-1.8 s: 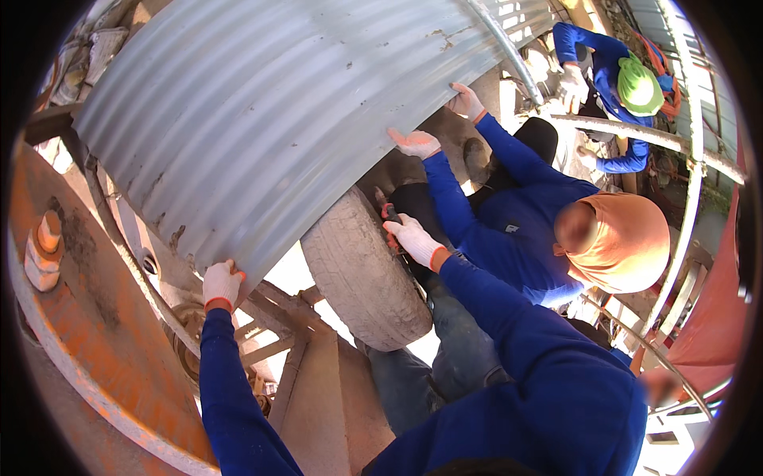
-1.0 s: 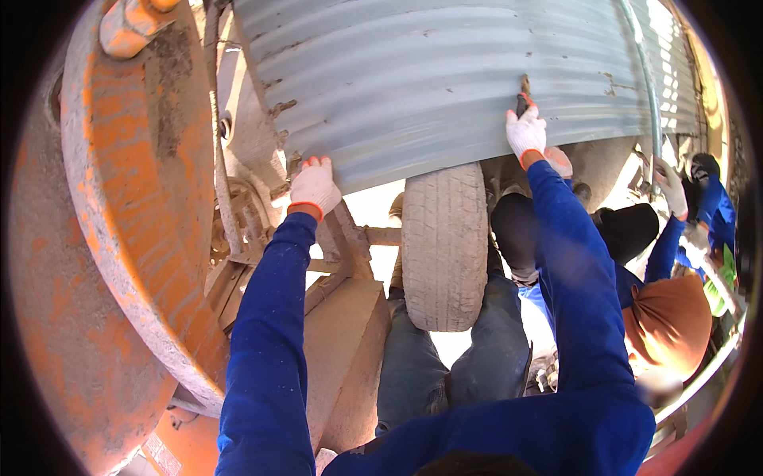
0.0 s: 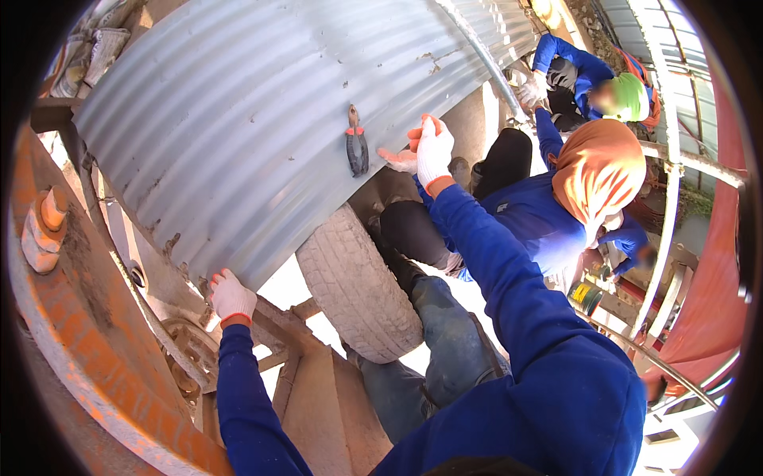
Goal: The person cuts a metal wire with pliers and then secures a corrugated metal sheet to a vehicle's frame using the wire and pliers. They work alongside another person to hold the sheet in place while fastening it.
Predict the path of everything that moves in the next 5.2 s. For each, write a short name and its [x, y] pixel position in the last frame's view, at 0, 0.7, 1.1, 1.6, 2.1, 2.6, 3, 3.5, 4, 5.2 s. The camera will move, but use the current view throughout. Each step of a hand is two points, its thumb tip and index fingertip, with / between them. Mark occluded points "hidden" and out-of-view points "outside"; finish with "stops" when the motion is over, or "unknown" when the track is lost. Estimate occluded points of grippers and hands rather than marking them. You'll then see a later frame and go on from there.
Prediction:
pliers with black and orange handles: [355, 140] [355, 140] [355, 140] [355, 140] [355, 140] [355, 140] [355, 140] [359, 131] [269, 168] [260, 181]
wooden stick with a nail: hidden hidden hidden hidden hidden [267, 218] [220, 272] [224, 286] [228, 296] [236, 290]
claw hammer with metal handle: hidden hidden hidden hidden hidden hidden hidden hidden [463, 55] [243, 233]
left hand: [239, 292]/[226, 277] [239, 291]/[227, 276] [239, 292]/[226, 277] [242, 289]/[227, 272] [246, 282]/[229, 269] [239, 280]/[232, 276] [232, 273]/[229, 273] [218, 273]/[228, 279] [216, 279]/[226, 293] [228, 273]/[235, 288]
right hand: [426, 121]/[421, 118] [440, 138]/[448, 130] [444, 129]/[448, 124] [471, 126]/[507, 146] [507, 103]/[506, 108] [301, 251]/[300, 234] [256, 326]/[247, 298] [353, 149]/[371, 119] [292, 182]/[274, 165] [254, 237]/[265, 226]

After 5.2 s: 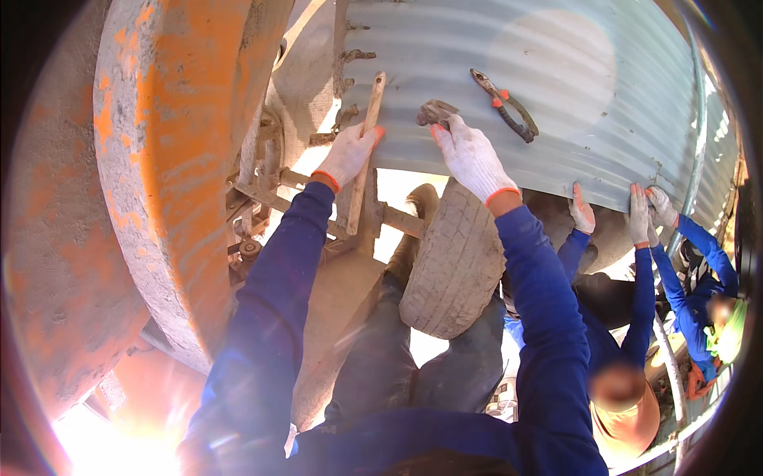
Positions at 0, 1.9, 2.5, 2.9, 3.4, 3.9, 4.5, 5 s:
wooden stick with a nail: [367, 149] [352, 117] [356, 114] [356, 110] [357, 112] [354, 134] [349, 120] [438, 109]
claw hammer with metal handle: [444, 121] [469, 109] [399, 114] [434, 69] [453, 82] [459, 118] [418, 130] [487, 150]
left hand: [377, 130]/[367, 146] [347, 128]/[337, 150] [355, 122]/[341, 144] [352, 122]/[337, 143] [353, 125]/[338, 145] [350, 148]/[344, 170] [333, 130]/[325, 144] [402, 77]/[415, 75]
right hand: [438, 131]/[452, 133] [440, 85]/[446, 82] [393, 117]/[407, 129] [411, 55]/[405, 74] [427, 64]/[425, 84] [437, 103]/[441, 120] [400, 125]/[410, 129] [442, 138]/[442, 133]

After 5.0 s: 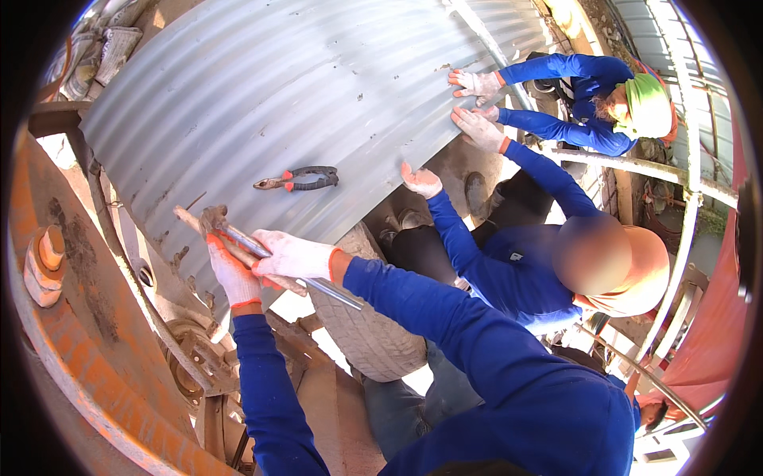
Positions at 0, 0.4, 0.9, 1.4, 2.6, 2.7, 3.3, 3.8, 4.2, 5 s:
pliers with black and orange handles: [296, 180] [296, 180] [296, 180] [298, 177] [250, 242] [250, 242] hidden hidden hidden hidden
wooden stick with a nail: [236, 250] [351, 84] [356, 97] stops
claw hammer with metal handle: [272, 253] [370, 113] [364, 113] [384, 103] stops
left hand: [206, 247]/[215, 233] [273, 280]/[253, 260] [273, 275]/[253, 258] [277, 274]/[256, 255] [239, 316]/[225, 305] [233, 321]/[218, 305] [231, 317]/[222, 300] [236, 317]/[219, 296] [231, 310]/[220, 295] [231, 312]/[216, 290]
right hand: [251, 269]/[252, 262] [357, 116]/[362, 99] [359, 130]/[369, 102] [327, 187]/[319, 156] [285, 265]/[273, 250] [283, 265]/[273, 253] [285, 270]/[275, 253] [307, 270]/[303, 255] [302, 267]/[296, 253] [308, 269]/[303, 256]

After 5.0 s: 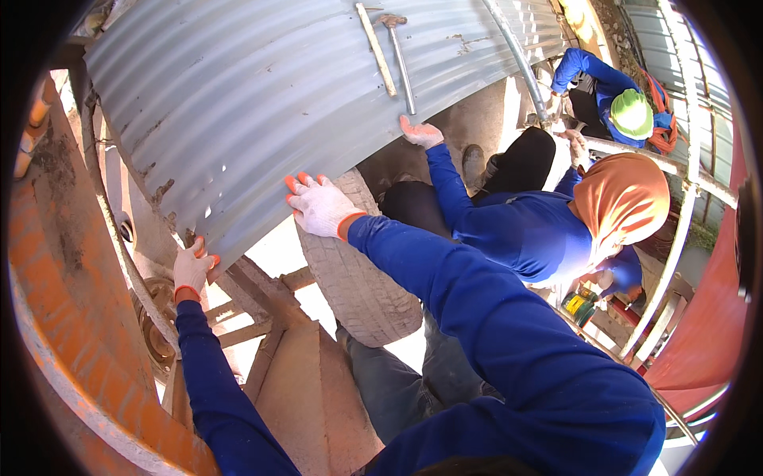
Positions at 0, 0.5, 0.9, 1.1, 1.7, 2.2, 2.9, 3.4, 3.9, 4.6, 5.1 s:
left hand: [208, 263]/[195, 239] [211, 257]/[201, 250] [215, 253]/[205, 243] [213, 261]/[199, 245] [222, 263]/[205, 249] [223, 251]/[216, 242] [247, 236]/[238, 216] [254, 224]/[246, 198] [266, 222]/[250, 196] [262, 221]/[255, 210] [221, 214]/[213, 206]
right hand: [297, 214]/[293, 201] [294, 208]/[289, 195] [300, 206]/[295, 192] [287, 217]/[275, 191] [258, 227]/[239, 207] [272, 232]/[244, 207] [269, 236]/[253, 204] [298, 214]/[296, 193] [298, 216]/[296, 195] [342, 193]/[342, 167] [276, 215]/[253, 186]

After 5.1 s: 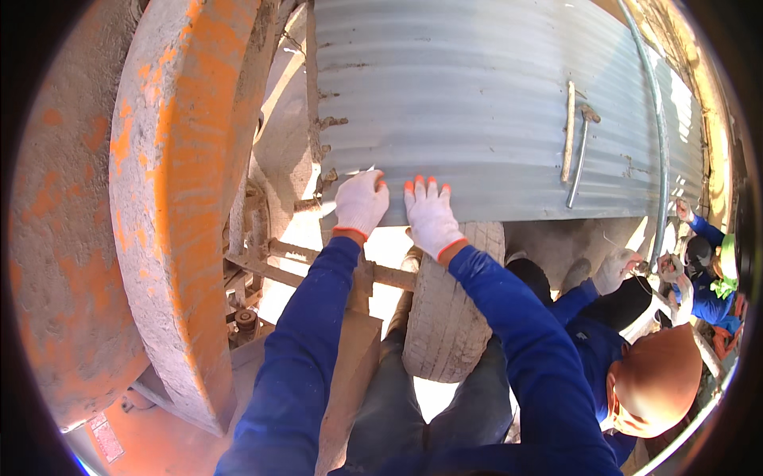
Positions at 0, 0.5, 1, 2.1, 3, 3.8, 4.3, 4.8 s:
left hand: [378, 181]/[374, 170] [334, 163]/[332, 170] [328, 160]/[326, 166] [353, 207]/[357, 188] stops
right hand: [422, 217]/[420, 180] [412, 214]/[401, 190] [399, 219]/[388, 198] [607, 274]/[628, 261] [591, 241]/[610, 242] [594, 241]/[594, 242] [597, 247]/[588, 246] [598, 245]/[580, 241]

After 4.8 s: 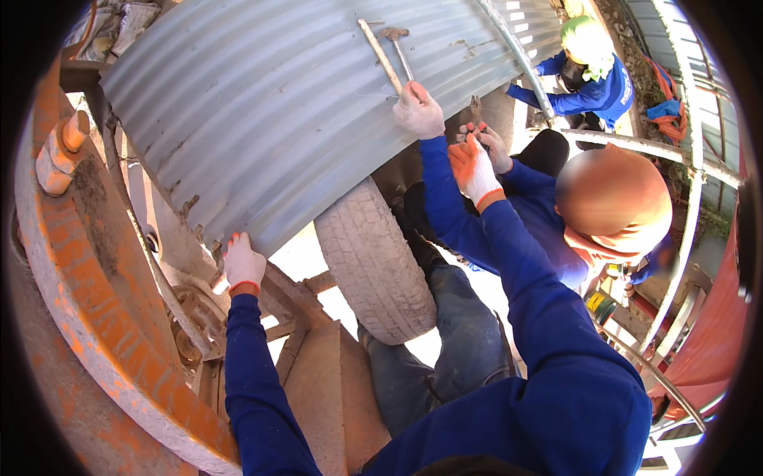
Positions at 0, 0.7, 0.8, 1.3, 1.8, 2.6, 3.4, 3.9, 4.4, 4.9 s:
thin metal wire: [440, 93] [440, 93] [440, 93] [440, 93] [440, 93] [417, 146] [412, 173] [410, 171] [406, 173] [405, 174]
left hand: [248, 253]/[245, 239] [254, 250]/[251, 238] [256, 247]/[251, 235] [263, 244]/[254, 235] [273, 238]/[270, 238] [263, 244]/[260, 244] [264, 245]/[262, 246] [263, 243]/[261, 244] stops
right hand: [470, 133]/[456, 140] [461, 108]/[447, 108] [466, 111]/[451, 109] [463, 117]/[450, 116] [457, 124]/[449, 123] [440, 138]/[438, 135] [441, 154]/[436, 150] stops

